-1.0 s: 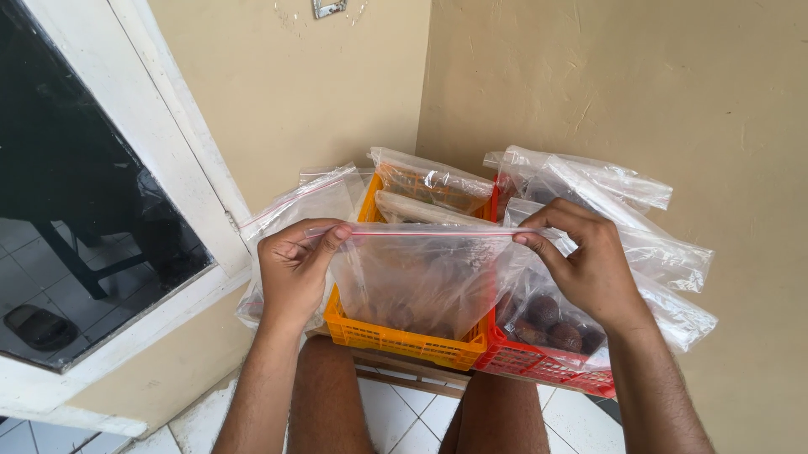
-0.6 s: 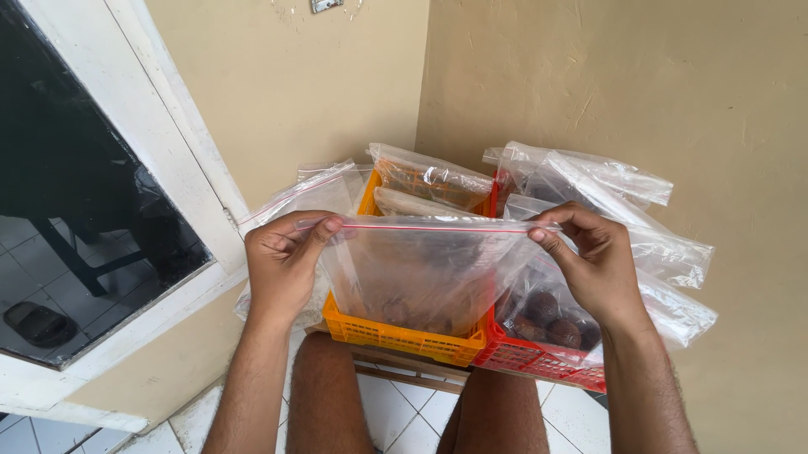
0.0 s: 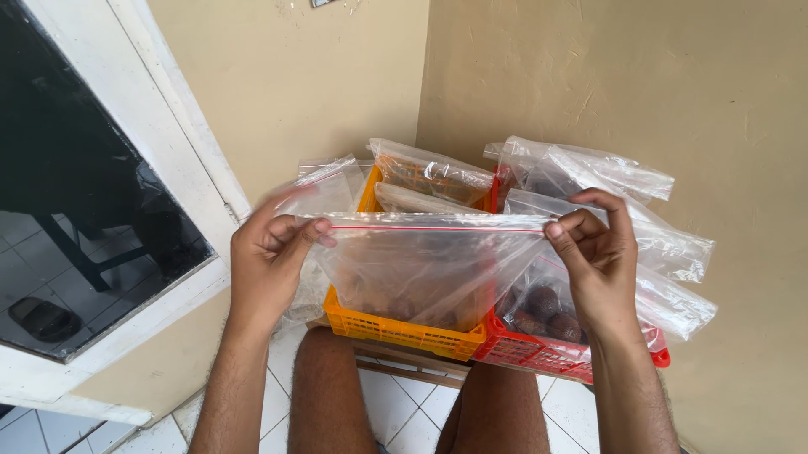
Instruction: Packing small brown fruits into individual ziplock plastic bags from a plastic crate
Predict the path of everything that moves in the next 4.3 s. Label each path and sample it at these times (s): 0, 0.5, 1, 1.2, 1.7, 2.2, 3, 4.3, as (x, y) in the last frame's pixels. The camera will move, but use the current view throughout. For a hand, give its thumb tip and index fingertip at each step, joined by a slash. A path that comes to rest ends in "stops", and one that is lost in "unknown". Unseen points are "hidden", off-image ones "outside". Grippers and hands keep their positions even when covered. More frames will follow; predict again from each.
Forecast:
clear ziplock bag of brown fruits: (419, 269) (415, 277) (420, 293) (424, 294) (419, 294) (418, 297) (412, 301) (411, 302)
left hand: (327, 220)/(315, 191) (331, 257)/(331, 230) (317, 264)/(323, 264) (334, 313)/(333, 272) (326, 264)/(335, 253) (339, 278)/(343, 277) (348, 280)/(356, 283) (390, 287)/(392, 274)
right hand: (552, 225)/(570, 200) (526, 246)/(530, 233) (543, 278)/(518, 277) (523, 292)/(516, 271) (517, 274)/(515, 266) (500, 288)/(498, 283) (486, 293)/(483, 299) (432, 297)/(426, 295)

